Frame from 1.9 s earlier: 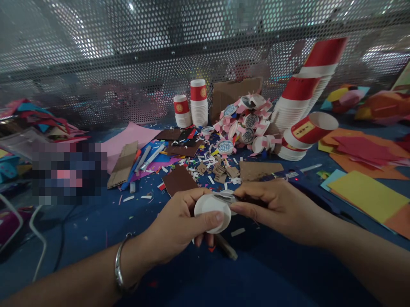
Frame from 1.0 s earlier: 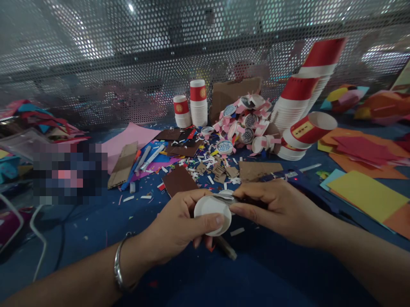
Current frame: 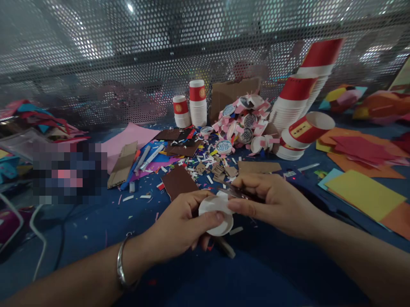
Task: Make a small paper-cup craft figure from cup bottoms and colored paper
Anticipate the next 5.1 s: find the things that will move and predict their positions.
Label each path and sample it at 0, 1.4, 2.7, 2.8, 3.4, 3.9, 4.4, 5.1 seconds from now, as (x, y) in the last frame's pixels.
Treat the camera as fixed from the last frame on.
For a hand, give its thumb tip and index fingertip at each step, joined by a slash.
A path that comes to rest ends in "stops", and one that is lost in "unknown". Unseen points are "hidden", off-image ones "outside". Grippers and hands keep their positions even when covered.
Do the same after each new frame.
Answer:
white paper cup bottom: (215, 215) (212, 244) (202, 188) (195, 181) (189, 177) (202, 192) (199, 194) (199, 194)
small dark-handled scissors: (238, 194) (227, 223) (234, 188) (236, 192) (237, 211) (247, 184) (241, 190) (238, 205)
left hand: (231, 215)/(224, 217) (227, 236)/(220, 242) (204, 183)/(200, 184) (196, 178)/(192, 176) (193, 173)/(186, 173) (202, 187)/(204, 177) (181, 187)/(175, 184) (176, 225)/(175, 219)
right hand: (225, 204)/(235, 205) (234, 235)/(243, 232) (227, 193)/(238, 199) (227, 201)/(240, 205) (234, 218)/(241, 222) (236, 188)/(247, 196) (236, 196)/(243, 198) (240, 210)/(242, 212)

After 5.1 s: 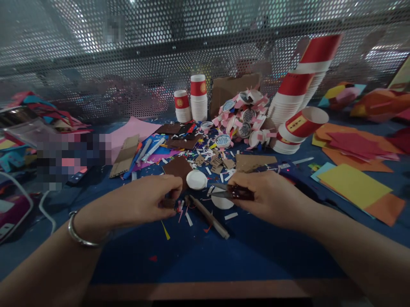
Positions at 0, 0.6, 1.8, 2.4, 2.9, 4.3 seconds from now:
small dark-handled scissors: (233, 193) (244, 172) (248, 174) (248, 175) (246, 175) (232, 196)
small brown cardboard piece: (170, 203) (223, 190) (222, 201) (227, 200) (229, 197) hidden
left hand: (175, 209)/(174, 205) (219, 193)/(229, 191) (214, 188)/(214, 185) (220, 200)/(223, 199) (223, 197)/(223, 194) (170, 158)/(173, 157)
right hand: (234, 197)/(236, 199) (239, 177)/(246, 181) (239, 178)/(244, 180) (240, 178)/(245, 181) (238, 179)/(252, 183) (229, 201)/(242, 204)

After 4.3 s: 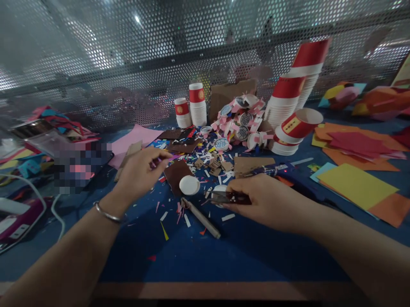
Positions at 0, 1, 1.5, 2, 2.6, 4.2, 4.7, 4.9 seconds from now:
small dark-handled scissors: (229, 198) (226, 209) (226, 208) (228, 209) (231, 210) (253, 208) stops
red paper strip: hidden (176, 162) (171, 166) (166, 166) (160, 148) (178, 158) stops
left hand: (170, 162)/(173, 160) (172, 168)/(170, 168) (168, 180)/(165, 177) (161, 171)/(158, 172) (166, 159)/(156, 141) (184, 176)/(181, 161) (185, 177)/(183, 164) (185, 179)/(184, 165)
right hand: (226, 202)/(239, 205) (231, 213)/(233, 213) (231, 210)/(233, 210) (233, 212)/(235, 211) (235, 212)/(231, 208) (263, 184)/(290, 190) unknown

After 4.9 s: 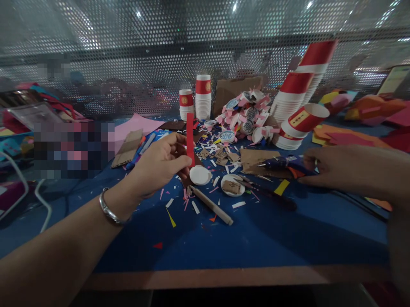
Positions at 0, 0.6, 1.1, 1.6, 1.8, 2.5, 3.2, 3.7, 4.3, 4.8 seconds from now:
red paper strip: (190, 140) (190, 139) (190, 142) (188, 147) (190, 151) (220, 196) (223, 209) (223, 195) (220, 198) (219, 201)
silver marker pen: (211, 205) (211, 205) (212, 206) (214, 219) (244, 207) (244, 170) (252, 169) (267, 184) (261, 184) (262, 183)
left hand: (194, 161)/(193, 147) (193, 159)/(193, 147) (193, 157)/(194, 149) (197, 148)/(193, 160) (200, 154)/(198, 163) (228, 198)/(231, 206) (232, 192)/(229, 205) (224, 175)/(221, 197) (225, 181)/(223, 201) (226, 182)/(225, 199)

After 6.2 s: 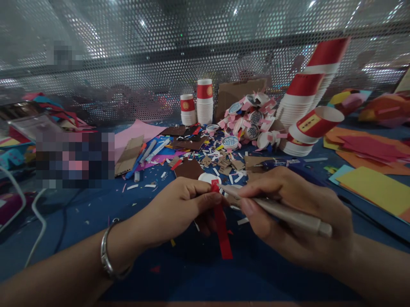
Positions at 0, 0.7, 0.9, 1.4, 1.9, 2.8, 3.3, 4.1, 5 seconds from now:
small dark-handled scissors: hidden hidden hidden (258, 194) (258, 194) (264, 204) (274, 182) (248, 180) (250, 179)
red paper strip: (222, 220) (217, 216) (201, 184) (199, 181) (199, 181) (201, 177) (203, 170) (210, 169) (214, 172)
silver marker pen: (278, 210) (281, 206) (264, 206) (229, 243) (212, 243) (204, 236) stops
left hand: (228, 197)/(223, 219) (226, 192)/(221, 214) (202, 171)/(208, 178) (201, 170)/(208, 175) (201, 169)/(206, 176) (200, 166)/(207, 171) (200, 167)/(205, 164) (203, 166)/(210, 166) (207, 170)/(215, 170)
right hand: (245, 201)/(247, 202) (247, 195)/(251, 194) (239, 200)/(237, 198) (226, 236)/(214, 233) (227, 232)/(212, 230) (271, 207)/(271, 207) (270, 187)/(281, 195) (246, 182)/(246, 190) (247, 184)/(250, 194)

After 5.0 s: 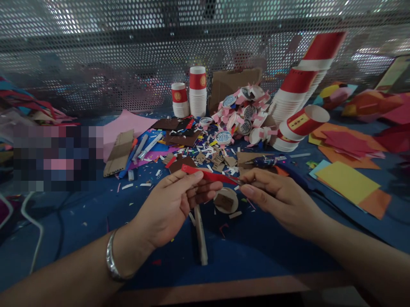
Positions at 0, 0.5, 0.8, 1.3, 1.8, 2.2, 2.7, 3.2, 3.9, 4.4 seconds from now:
small dark-handled scissors: (242, 182) (244, 180) (239, 188) (238, 191) (235, 195) (235, 195) (234, 197) (241, 186) (231, 190) (234, 193)
red paper strip: (209, 175) (207, 174) (199, 171) (197, 172) (201, 175) (204, 177) (202, 175) (200, 173) (211, 190) (220, 192)
left hand: (202, 172)/(210, 173) (199, 170)/(207, 172) (198, 165)/(202, 167) (203, 169)/(201, 167) (206, 174)/(204, 170) (209, 177)/(208, 174) (209, 172)/(205, 170) (205, 178)/(193, 163) (217, 192)/(219, 165) (225, 199)/(233, 173)
right hand: (240, 186)/(241, 193) (243, 181)/(247, 194) (237, 192)/(241, 198) (236, 194)/(239, 200) (234, 198)/(238, 205) (234, 198)/(236, 207) (234, 201)/(238, 210) (242, 187)/(242, 193) (230, 189)/(235, 199) (230, 193)/(235, 207)

